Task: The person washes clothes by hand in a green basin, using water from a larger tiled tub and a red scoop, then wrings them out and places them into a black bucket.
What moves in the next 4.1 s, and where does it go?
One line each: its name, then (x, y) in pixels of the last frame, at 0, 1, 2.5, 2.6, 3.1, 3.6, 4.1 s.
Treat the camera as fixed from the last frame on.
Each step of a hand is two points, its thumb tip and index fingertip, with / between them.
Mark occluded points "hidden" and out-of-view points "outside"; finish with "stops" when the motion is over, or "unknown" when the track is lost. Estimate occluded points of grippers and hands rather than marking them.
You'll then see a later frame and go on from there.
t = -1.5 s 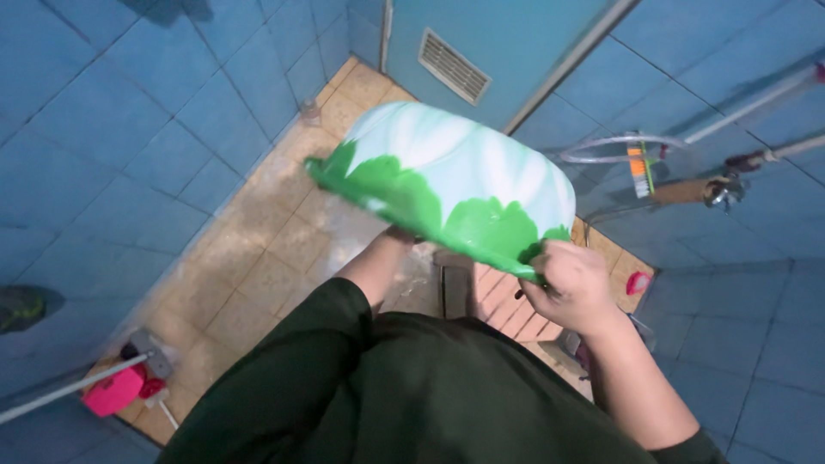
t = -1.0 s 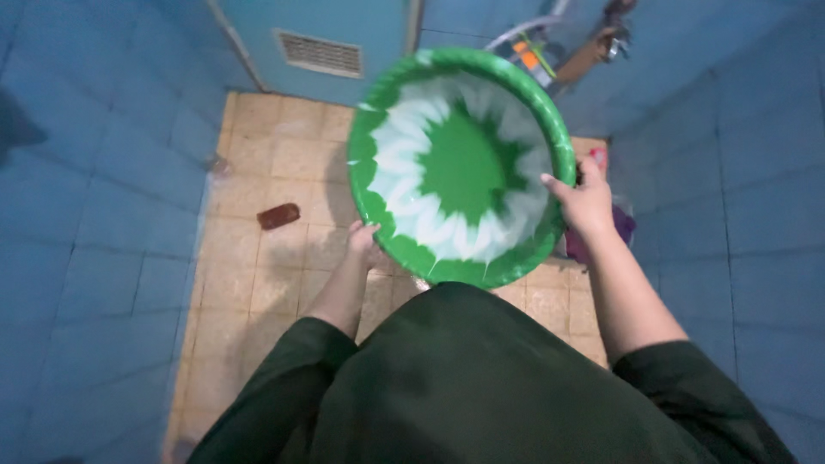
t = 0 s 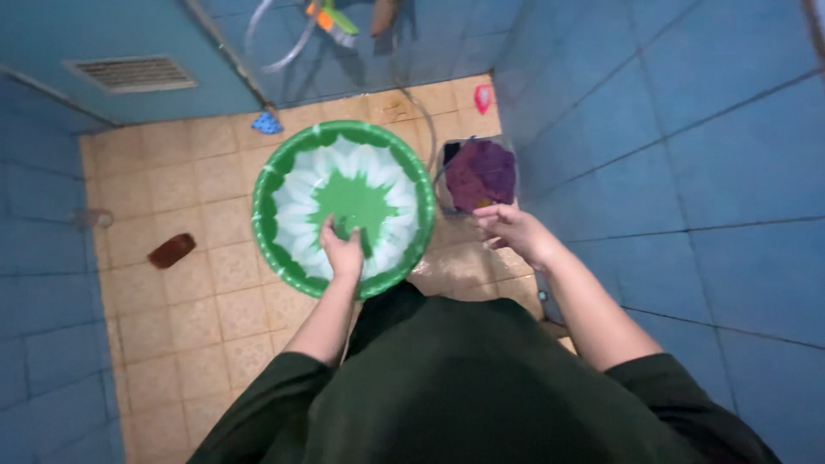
green and white plastic basin: (343, 209) (352, 216) (352, 216) (352, 216) (361, 208) (343, 188) (291, 211)
red plastic water scoop: hidden outside (664, 66) (558, 106) (462, 157) (445, 133) (339, 54)
left hand: (355, 230)/(330, 218) (627, 146)/(625, 137) (463, 195)/(462, 182) (430, 205)/(429, 194) (426, 243)/(410, 223) (397, 207)/(383, 212) (228, 246)/(222, 247)
right hand: (485, 225)/(478, 218) outside (657, 157)/(656, 165) (572, 180)/(576, 186) (490, 206)/(495, 209) (474, 198)/(489, 181) (386, 150)/(399, 120)

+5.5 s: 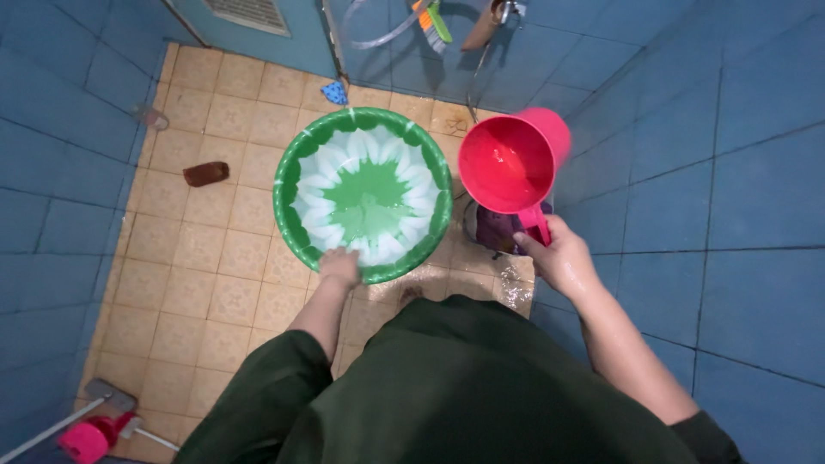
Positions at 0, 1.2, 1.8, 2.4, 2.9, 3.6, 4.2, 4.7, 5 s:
red plastic water scoop: (514, 162) (761, 362) outside (560, 178) (451, 138) (593, 103) (794, 372) outside outside
left hand: (360, 275)/(357, 256) (656, 307)/(652, 294) (585, 279)/(585, 262) (443, 216)/(442, 208) (390, 193)/(390, 194) (420, 159)/(415, 158) (709, 298)/(707, 291) (683, 296)/(679, 290) (637, 264)/(633, 257)
right hand: (519, 236)/(528, 226) (725, 387)/(719, 390) outside (580, 254)/(583, 264) (463, 209)/(475, 190) (591, 212)/(598, 173) (775, 398)/(755, 393) (806, 397)/(801, 413) outside

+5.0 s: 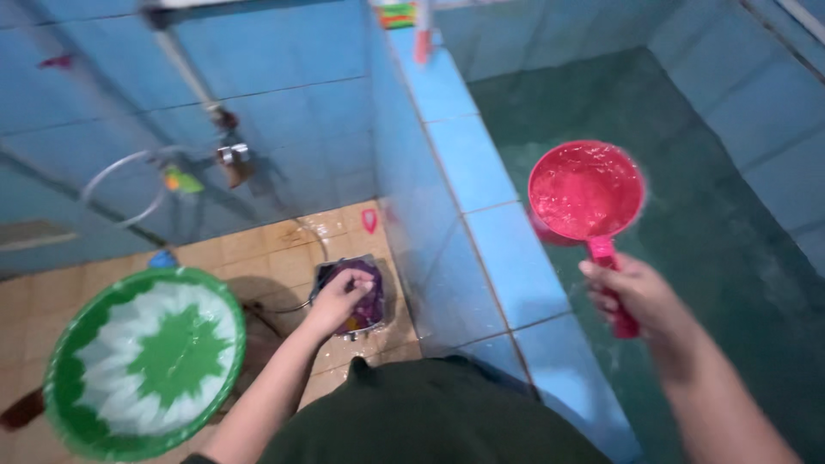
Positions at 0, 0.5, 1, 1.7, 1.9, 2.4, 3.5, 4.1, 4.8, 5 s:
red plastic water scoop: (585, 195) (296, 228) (161, 255) (332, 188) (556, 173) (603, 298) (396, 187) (194, 240) (372, 174) (588, 177)
left hand: (370, 288)/(370, 282) (249, 308)/(240, 295) (207, 316)/(208, 315) (235, 277)/(239, 282) (341, 265)/(346, 269) (430, 282)/(430, 280) (302, 284)/(302, 268) (226, 300)/(228, 299) (269, 276)/(272, 275) (369, 256)/(373, 254)
right hand: (589, 269)/(598, 274) (344, 288)/(343, 287) (197, 319)/(202, 295) (338, 270)/(349, 247) (532, 264)/(551, 246) (586, 339)/(588, 337) (440, 250)/(430, 253) (229, 303)/(237, 279) (382, 257)/(378, 242) (563, 259)/(569, 246)

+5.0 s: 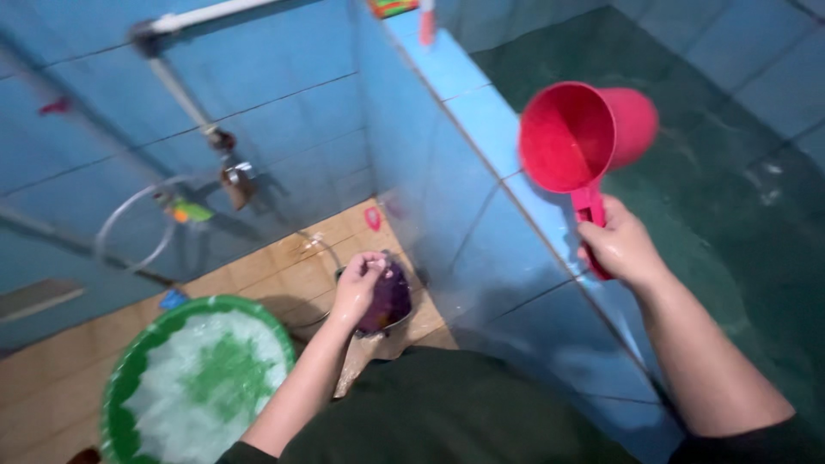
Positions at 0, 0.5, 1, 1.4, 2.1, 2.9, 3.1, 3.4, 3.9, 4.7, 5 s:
red plastic water scoop: (584, 138) (610, 234) (626, 199) (612, 106) (277, 266) (278, 242) (479, 138) (678, 189) (617, 243) (623, 96) (424, 189)
left hand: (380, 262)/(383, 259) (469, 255)/(467, 252) (462, 256)/(460, 255) (417, 263)/(419, 260) (268, 333)/(273, 332) (255, 319)/(259, 317) (348, 278)/(359, 282) (483, 241)/(486, 236) (486, 240)/(485, 239) (440, 249)/(437, 242) (356, 285)/(354, 272)
right hand: (576, 223)/(578, 210) (602, 285)/(605, 282) (625, 246)/(634, 252) (636, 178)/(636, 183) (320, 307)/(327, 289) (329, 294)/(324, 281) (515, 218)/(496, 208) (657, 248)/(660, 245) (609, 274)/(613, 281) (650, 164)/(648, 172) (471, 243)/(472, 248)

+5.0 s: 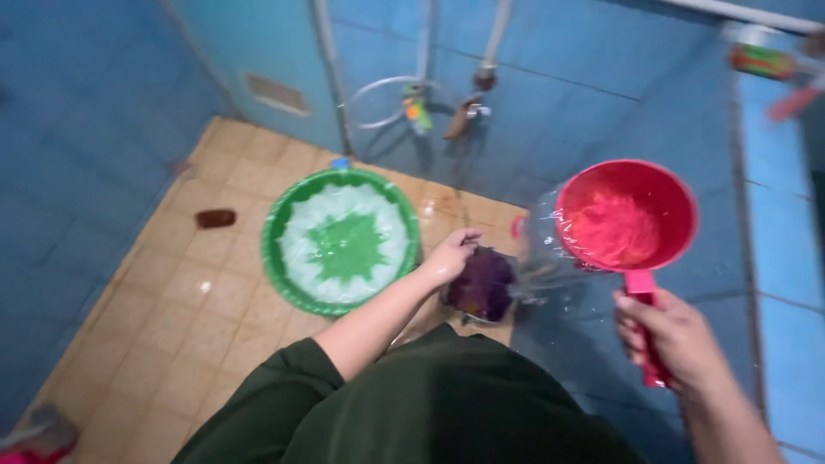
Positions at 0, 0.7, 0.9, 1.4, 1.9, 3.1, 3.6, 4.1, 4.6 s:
red plastic water scoop: (627, 219) (395, 165) (383, 171) outside outside (765, 261) (494, 182) (417, 170) outside
left hand: (473, 243)/(480, 233) (380, 216)/(380, 209) (374, 199)/(376, 193) (580, 282)/(586, 278) (649, 357)/(647, 350) (540, 287)/(540, 273) (412, 234)/(415, 236) (391, 213)/(393, 207) (584, 285)/(586, 279)
right hand: (623, 297)/(617, 302) (413, 230)/(418, 222) (414, 229)/(415, 222) outside outside (755, 355)/(731, 345) (486, 252)/(500, 241) (450, 237)/(453, 226) (822, 414)/outside

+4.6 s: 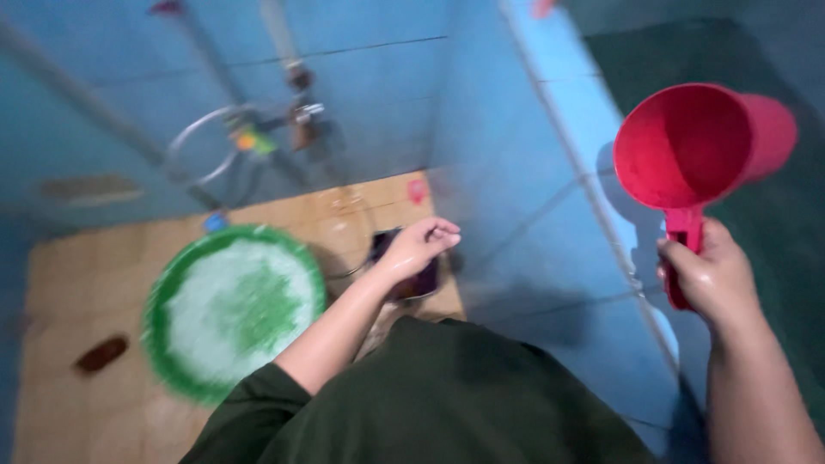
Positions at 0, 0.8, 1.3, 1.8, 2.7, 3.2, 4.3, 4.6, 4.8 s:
red plastic water scoop: (697, 150) (651, 281) (757, 192) (477, 166) (245, 228) (687, 141) (766, 202) (649, 129) (459, 168)
left hand: (454, 240)/(455, 233) (537, 256)/(531, 253) (509, 247)/(508, 246) (374, 239)/(359, 227) (247, 254)/(257, 249) (459, 225)/(464, 230) (492, 269)/(490, 269) (443, 261)/(444, 252) (368, 262)/(362, 250)
right hand: (661, 243)/(665, 232) (639, 317)/(640, 325) (750, 262)/(755, 267) (526, 238)/(513, 234) (314, 273)/(302, 245) (666, 230)/(669, 218) (742, 265)/(741, 279) (650, 224)/(639, 221) (488, 244)/(490, 234)

